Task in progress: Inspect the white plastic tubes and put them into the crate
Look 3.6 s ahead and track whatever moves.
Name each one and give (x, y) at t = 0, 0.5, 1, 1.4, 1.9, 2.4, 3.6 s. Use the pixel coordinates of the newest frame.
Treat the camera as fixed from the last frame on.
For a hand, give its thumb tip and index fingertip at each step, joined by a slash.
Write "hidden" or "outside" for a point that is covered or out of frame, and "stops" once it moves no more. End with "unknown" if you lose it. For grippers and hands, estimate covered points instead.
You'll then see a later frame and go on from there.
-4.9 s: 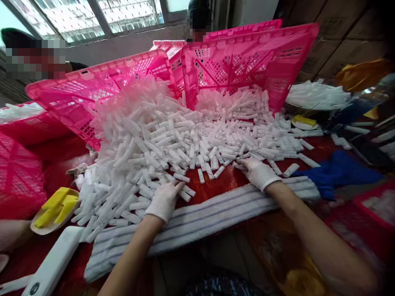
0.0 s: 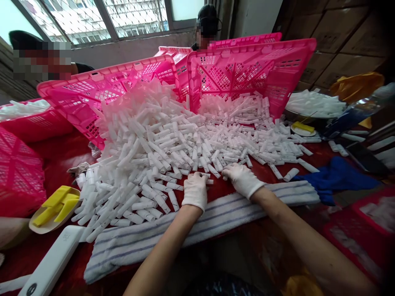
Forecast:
white plastic tube: (208, 181) (221, 188) (219, 193) (221, 190) (227, 198) (233, 206) hidden
left hand: (208, 184)/(208, 179) (220, 192)/(219, 187) (219, 197)/(217, 189) (223, 197)/(219, 188) (219, 194)/(232, 209) (232, 201)/(239, 211) (220, 193)/(217, 186)
right hand: (229, 176)/(223, 177) (229, 173)/(237, 168) (229, 188)/(231, 186) (237, 178)/(234, 179) (234, 187)/(234, 186) (241, 199)/(235, 197) (230, 167)/(230, 172)

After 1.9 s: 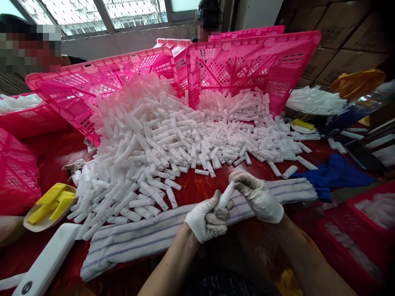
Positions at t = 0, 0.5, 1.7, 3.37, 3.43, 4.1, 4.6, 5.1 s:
white plastic tube: (226, 196) (232, 204) hidden hidden hidden hidden hidden hidden
white plastic tube: (172, 197) (172, 197) (172, 197) (186, 188) (192, 186) (219, 186) (219, 186) (282, 230)
white plastic tube: hidden hidden (163, 200) (163, 200) (163, 200) (163, 200) (163, 200) (182, 190)
left hand: (218, 192)/(230, 206) (231, 199)/(237, 209) (219, 190)/(215, 184) (189, 190)/(188, 184) (194, 188)/(193, 182) (217, 187)/(217, 184) (219, 187)/(219, 189) (175, 194)/(165, 188)
right hand: (234, 185)/(233, 183) (240, 197)/(234, 195) (230, 164)/(229, 169) (232, 170)/(236, 166) (227, 170)/(230, 166) (232, 170)/(239, 169) (228, 177)/(228, 179) (284, 194)/(287, 194)

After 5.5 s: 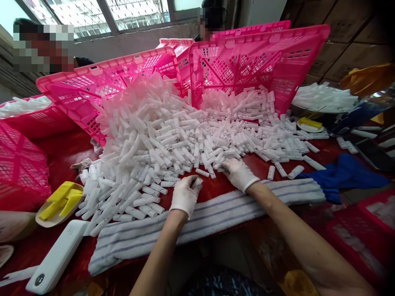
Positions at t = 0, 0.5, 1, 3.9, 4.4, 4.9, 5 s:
white plastic tube: (196, 183) (207, 181) (217, 190) hidden hidden hidden hidden
white plastic tube insert: (221, 169) (224, 180) (238, 176) hidden hidden hidden hidden
white plastic tube: hidden hidden hidden hidden hidden (168, 210) (195, 201)
white plastic tube insert: hidden hidden hidden hidden hidden (260, 191) (231, 194)
left hand: (200, 185)/(199, 179) (204, 178)/(199, 172) (218, 186)/(216, 185) unknown
right hand: (223, 171)/(220, 168) (225, 181)/(224, 170) (235, 178)/(243, 169) unknown

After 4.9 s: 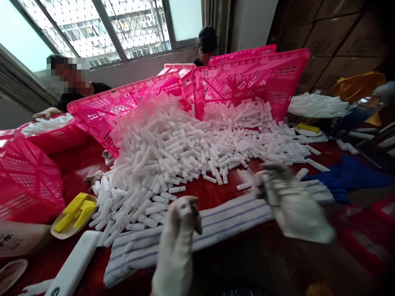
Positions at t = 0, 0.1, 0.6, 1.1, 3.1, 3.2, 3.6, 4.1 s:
white plastic tube: (185, 210) (208, 203) (219, 198) (229, 200) hidden hidden hidden hidden
white plastic tube insert: (269, 189) (242, 194) (238, 185) (247, 189) hidden hidden hidden hidden
white plastic tube: (177, 189) (177, 189) (177, 189) (177, 189) (197, 187) (205, 186) (231, 190) (231, 194)
white plastic tube insert: (244, 187) hidden hidden hidden (241, 185) (238, 181) hidden hidden
left hand: (197, 205)/(199, 201) (212, 204)/(214, 203) (225, 200)/(222, 193) (228, 201)/(231, 204) (193, 190)/(193, 187) (203, 190)/(202, 187) (228, 195)/(226, 195) (233, 199)/(226, 195)
right hand: (260, 177)/(255, 170) (240, 182)/(239, 177) (234, 184)/(241, 180) (244, 176)/(246, 185) (241, 182)/(243, 180) (236, 179)/(237, 177) (237, 178)/(240, 181) (239, 183)/(237, 184)

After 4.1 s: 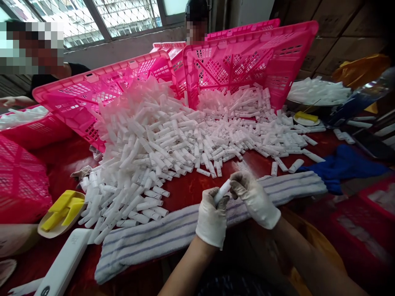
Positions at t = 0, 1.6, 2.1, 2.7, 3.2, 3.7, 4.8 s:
white plastic tube: (222, 192) (260, 207) hidden hidden hidden hidden hidden
white plastic tube: hidden hidden hidden (205, 182) (196, 184) (199, 183) (221, 191)
white plastic tube: hidden hidden (219, 175) (226, 189) stops
left hand: (225, 196)/(218, 191) (231, 191)/(232, 194) (209, 171)/(212, 168) (206, 186)/(213, 184) (195, 182)/(192, 179) (201, 183)/(200, 182) (226, 194)/(220, 193)
right hand: (230, 179)/(229, 179) (261, 194)/(261, 196) (259, 166)/(259, 162) (246, 165)/(245, 161) (231, 174)/(229, 173) unknown

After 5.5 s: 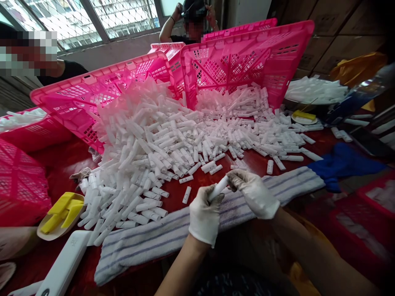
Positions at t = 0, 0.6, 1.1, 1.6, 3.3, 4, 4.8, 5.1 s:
white plastic tube: (225, 189) (225, 189) (231, 187) (232, 185) hidden hidden hidden hidden
white plastic tube insert: (187, 195) (192, 189) (194, 192) (194, 192) hidden hidden hidden hidden
white plastic tube insert: hidden hidden hidden hidden (249, 168) (240, 169) hidden hidden
left hand: (223, 193)/(217, 189) (193, 191)/(191, 187) (226, 191)/(227, 186) (227, 187)/(226, 181) (189, 181)/(193, 170) (204, 171)/(208, 163) (232, 194)/(231, 189) (233, 196)/(230, 190)
right hand: (225, 176)/(226, 183) (246, 171)/(246, 166) (243, 170)/(246, 164) (241, 172)/(243, 174) (250, 165)/(252, 160) (238, 168)/(244, 163) (235, 177)/(236, 183) (249, 179)/(245, 181)

